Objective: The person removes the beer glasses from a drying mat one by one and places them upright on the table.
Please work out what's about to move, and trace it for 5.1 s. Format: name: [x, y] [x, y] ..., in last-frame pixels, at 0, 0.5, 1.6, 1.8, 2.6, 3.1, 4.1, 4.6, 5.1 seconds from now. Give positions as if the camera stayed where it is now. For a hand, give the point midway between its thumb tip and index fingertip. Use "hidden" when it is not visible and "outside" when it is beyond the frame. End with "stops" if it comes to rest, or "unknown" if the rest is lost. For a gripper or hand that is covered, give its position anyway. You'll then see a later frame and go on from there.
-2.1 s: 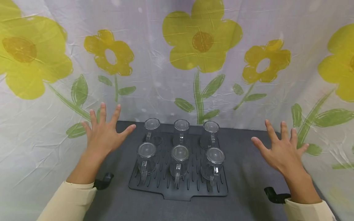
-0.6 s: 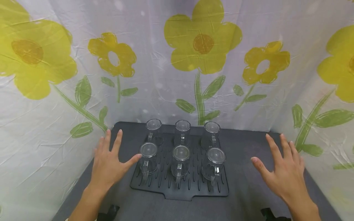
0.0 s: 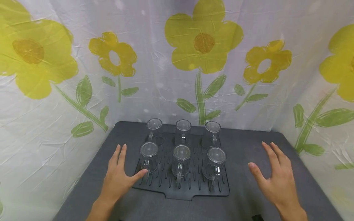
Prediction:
clear beer mug with handle: [214, 164] [214, 164] [214, 164] [214, 164] [214, 164] [214, 164] [213, 164] [217, 161] [221, 158]
left hand: [133, 156] [134, 163] [138, 173] [138, 175] stops
right hand: [252, 152] [244, 157] [227, 165] [224, 166] [215, 170] [211, 173] [209, 176] [214, 175] [219, 175]

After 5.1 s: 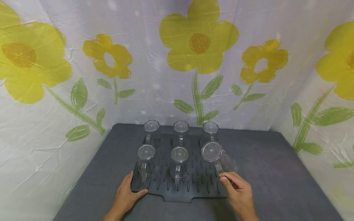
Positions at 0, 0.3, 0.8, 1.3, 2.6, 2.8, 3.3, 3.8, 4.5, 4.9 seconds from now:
clear beer mug with handle: [219, 160] [224, 158] [228, 155] [230, 154] [230, 153] [228, 154] [219, 155] [215, 157] [209, 144] [210, 144]
right hand: [217, 177] [218, 175] [218, 175] [217, 175] [216, 178] [214, 179] [207, 180] [203, 182] [223, 163] [215, 159]

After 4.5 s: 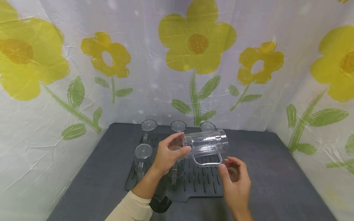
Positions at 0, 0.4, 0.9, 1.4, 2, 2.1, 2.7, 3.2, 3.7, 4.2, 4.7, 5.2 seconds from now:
clear beer mug with handle: [206, 143] [207, 143] [207, 142] [207, 140] [207, 140] [207, 140] [217, 136] [227, 133] [239, 126] [238, 125] [238, 126] [236, 128]
left hand: [184, 140] [185, 140] [186, 144] [188, 148] [191, 149] [191, 149] [185, 143] [158, 137] [127, 142] [123, 153] [127, 166] [132, 174]
right hand: [220, 161] [212, 158] [217, 152] [215, 149] [211, 155] [211, 156] [218, 153] [227, 150] [238, 141] [237, 137] stops

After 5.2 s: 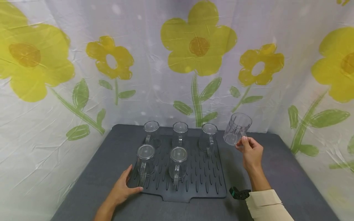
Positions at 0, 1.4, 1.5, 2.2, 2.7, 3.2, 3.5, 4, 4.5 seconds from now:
clear beer mug with handle: [237, 129] [237, 141] stops
right hand: [238, 138] [238, 147] [238, 148] [238, 149] [243, 148] [253, 144] [252, 145] [246, 151] [230, 156]

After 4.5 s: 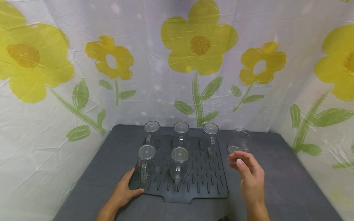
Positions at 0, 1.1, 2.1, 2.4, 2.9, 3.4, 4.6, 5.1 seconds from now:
clear beer mug with handle: [179, 164] [179, 164] [179, 164] [179, 164] [180, 162] [183, 160] [196, 152] [197, 154]
right hand: [232, 156] [187, 168] [171, 176] [171, 177] [173, 177] [177, 175] [194, 172] [199, 172]

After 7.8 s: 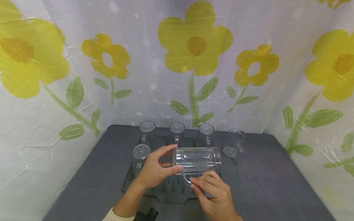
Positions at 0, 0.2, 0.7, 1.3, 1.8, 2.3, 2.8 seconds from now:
left hand: [177, 155] [175, 153] [174, 153] [178, 159] [181, 161] [183, 162] [185, 162]
right hand: [187, 181] [199, 173] [203, 173] [208, 167] [203, 168] [194, 170] [191, 174]

